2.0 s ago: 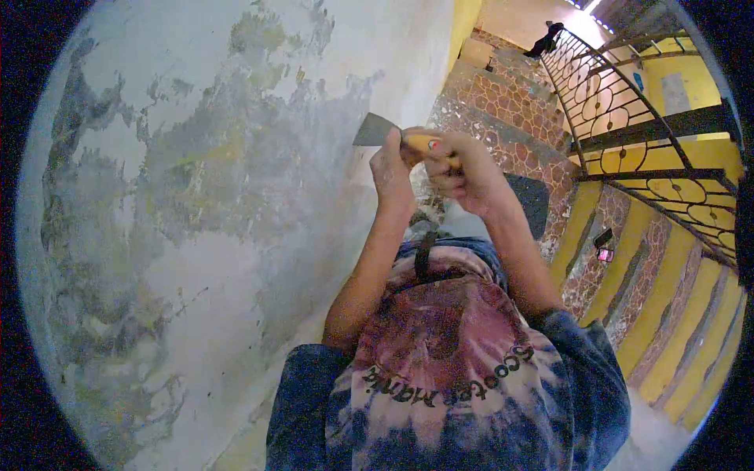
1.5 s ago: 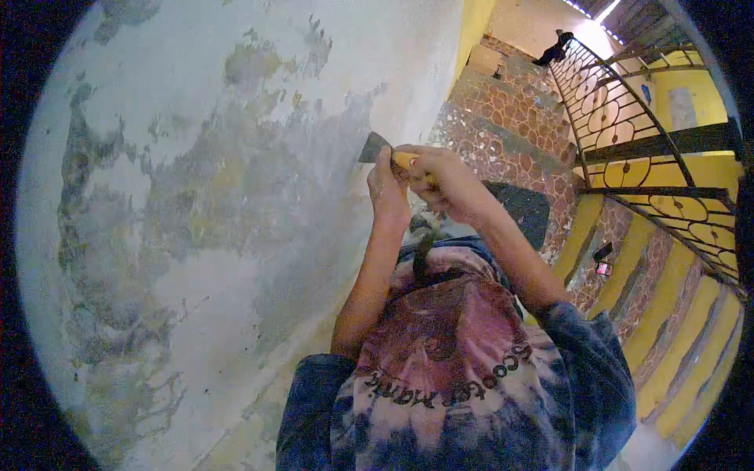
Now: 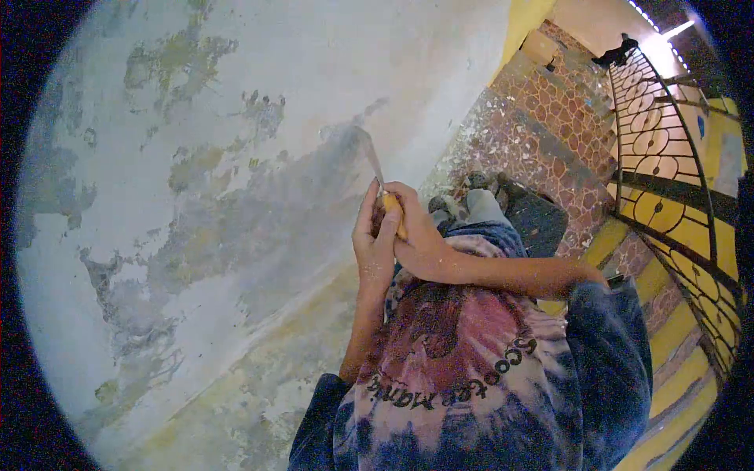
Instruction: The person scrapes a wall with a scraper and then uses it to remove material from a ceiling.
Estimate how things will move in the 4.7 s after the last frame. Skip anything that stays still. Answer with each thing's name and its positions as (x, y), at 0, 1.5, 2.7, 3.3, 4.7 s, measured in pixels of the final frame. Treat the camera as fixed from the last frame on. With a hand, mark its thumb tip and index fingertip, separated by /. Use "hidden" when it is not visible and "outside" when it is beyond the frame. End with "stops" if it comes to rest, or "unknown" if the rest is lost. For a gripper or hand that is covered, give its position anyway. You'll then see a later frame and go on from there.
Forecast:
metal scraper with yellow handle: (383, 188) (375, 170) (366, 153) (330, 162) (379, 140)
left hand: (392, 207)/(383, 189) (383, 178)/(378, 153) (377, 175)/(390, 155) (336, 190)/(352, 181) (399, 152)/(393, 136)
right hand: (388, 230)/(387, 183) (382, 186)/(370, 170) (376, 191)/(375, 159) (343, 208)/(339, 174) (391, 167)/(394, 137)

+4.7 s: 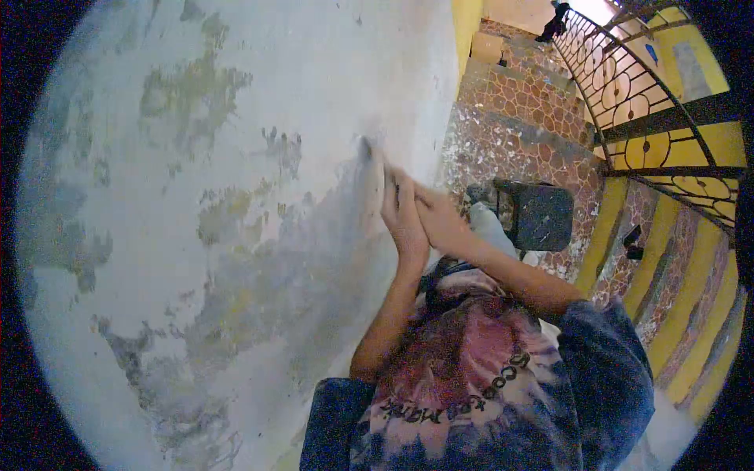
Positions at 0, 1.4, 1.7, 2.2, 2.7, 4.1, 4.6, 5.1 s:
metal scraper with yellow handle: (385, 172) (400, 164) (391, 168) (400, 186) (379, 203) (341, 274) (331, 269) (332, 267)
left hand: (409, 176)/(396, 165) (389, 164)/(404, 163) (382, 170)/(392, 173) (386, 186)/(401, 188) (372, 200)/(390, 205) (317, 267)/(355, 261) (303, 253)/(338, 253) (303, 241)/(341, 251)
right hand: (406, 193)/(398, 165) (410, 172)/(413, 171) (398, 173)/(403, 170) (405, 194)/(418, 198) (389, 210)/(405, 228) (353, 301)/(347, 265) (346, 295)/(333, 272) (343, 277)/(335, 264)

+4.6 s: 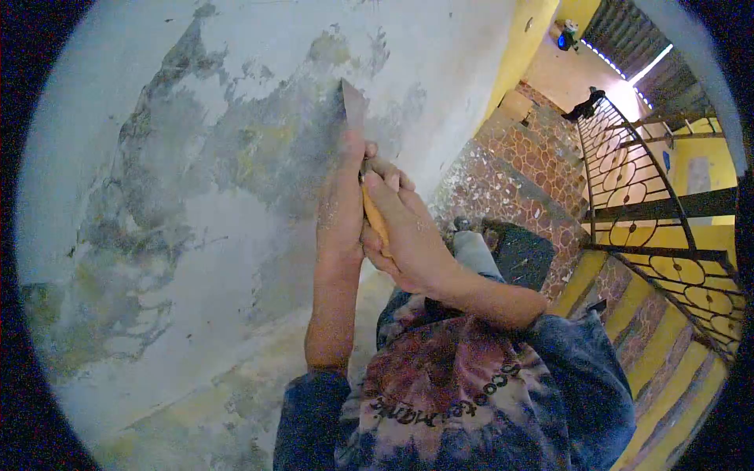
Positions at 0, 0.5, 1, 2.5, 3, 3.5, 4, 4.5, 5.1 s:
metal scraper with yellow handle: (362, 165) (364, 163) (364, 191) (360, 173) (365, 151) (371, 147) (367, 146) (365, 144) (371, 160)
left hand: (348, 136)/(371, 158) (354, 125)/(377, 154) (349, 151)/(376, 177) (334, 145)/(373, 166) (343, 124)/(377, 151) (348, 116)/(378, 141) (342, 116)/(380, 144) (339, 117)/(372, 147) (349, 119)/(381, 148)
right hand: (372, 185)/(356, 177) (376, 168)/(363, 168) (381, 194)/(363, 191) (370, 204)/(353, 187) (377, 175)/(364, 171) (383, 165)/(368, 153) (370, 190)/(366, 162) (379, 165)/(367, 164) (388, 163)/(369, 153)

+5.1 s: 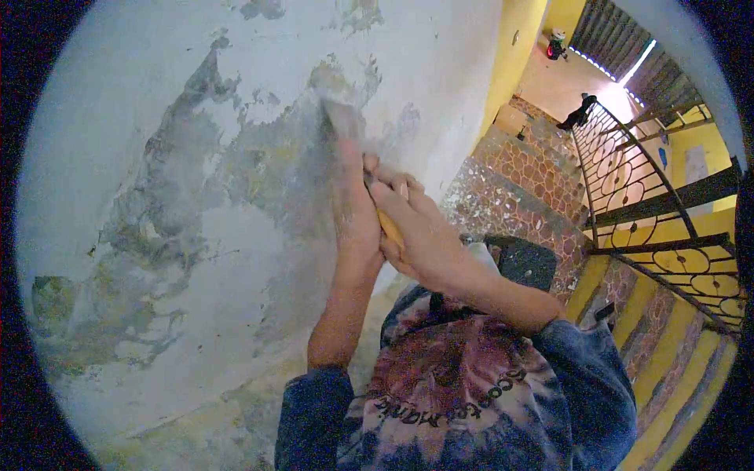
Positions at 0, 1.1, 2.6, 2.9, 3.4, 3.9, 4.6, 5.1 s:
metal scraper with yellow handle: (366, 177) (369, 174) (387, 149) (388, 148) (381, 150) (381, 152) (425, 179) (403, 168)
left hand: (345, 140)/(375, 166) (347, 135)/(378, 161) (378, 137)/(407, 139) (375, 138)/(404, 142) (371, 136)/(405, 142) (370, 137)/(396, 141) (419, 170)/(436, 173) (398, 159)/(418, 167)
right hand: (381, 178)/(365, 171) (385, 171)/(364, 172) (395, 156)/(400, 165) (390, 155)/(396, 161) (389, 159)/(392, 155) (390, 161)/(398, 166) (428, 186)/(431, 197) (407, 170)/(405, 182)

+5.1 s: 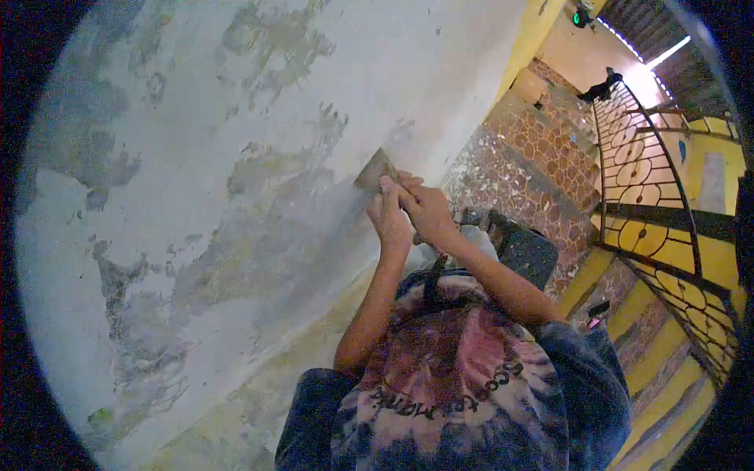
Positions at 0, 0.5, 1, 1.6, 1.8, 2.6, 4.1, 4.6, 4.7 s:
metal scraper with yellow handle: (394, 184) (383, 204) (362, 224) (366, 222) (367, 224) (373, 218) (378, 206) (378, 208) (372, 214)
left hand: (386, 179)/(411, 182) (383, 201)/(404, 210) (349, 207)/(373, 219) (348, 197)/(376, 213) (349, 197)/(375, 215) (352, 190)/(381, 208) (352, 177)/(385, 196) (341, 179)/(381, 194) (340, 183)/(380, 197)
right hand: (397, 188)/(397, 194) (390, 223)/(393, 212) (365, 252)/(375, 229) (371, 248)/(376, 233) (370, 247)/(375, 230) (380, 240)/(384, 223) (387, 229)/(388, 208) (387, 235)/(390, 212) (385, 239)/(389, 215)

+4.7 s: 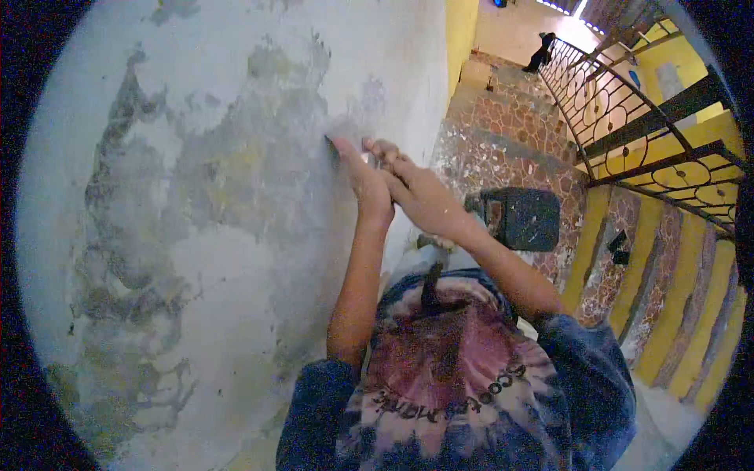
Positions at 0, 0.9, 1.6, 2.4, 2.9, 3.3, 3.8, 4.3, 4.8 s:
metal scraper with yellow handle: (368, 157) (393, 149) (381, 154) (368, 142) (409, 166) (392, 124) (391, 111) stops
left hand: (330, 136)/(371, 143) (377, 136)/(403, 138) (373, 137)/(393, 144) (359, 129)/(387, 138) (394, 156)/(410, 155) (386, 113)/(399, 117) (385, 101)/(397, 107) (388, 104)/(394, 113) (382, 99)/(394, 105)
right hand: (387, 173)/(384, 155) (402, 164)/(402, 163) (390, 176)/(383, 159) (379, 172)/(370, 148) (422, 170)/(427, 186) (404, 128)/(408, 148) (400, 112)/(407, 125) (402, 111)/(410, 124) (400, 117)/(403, 122)

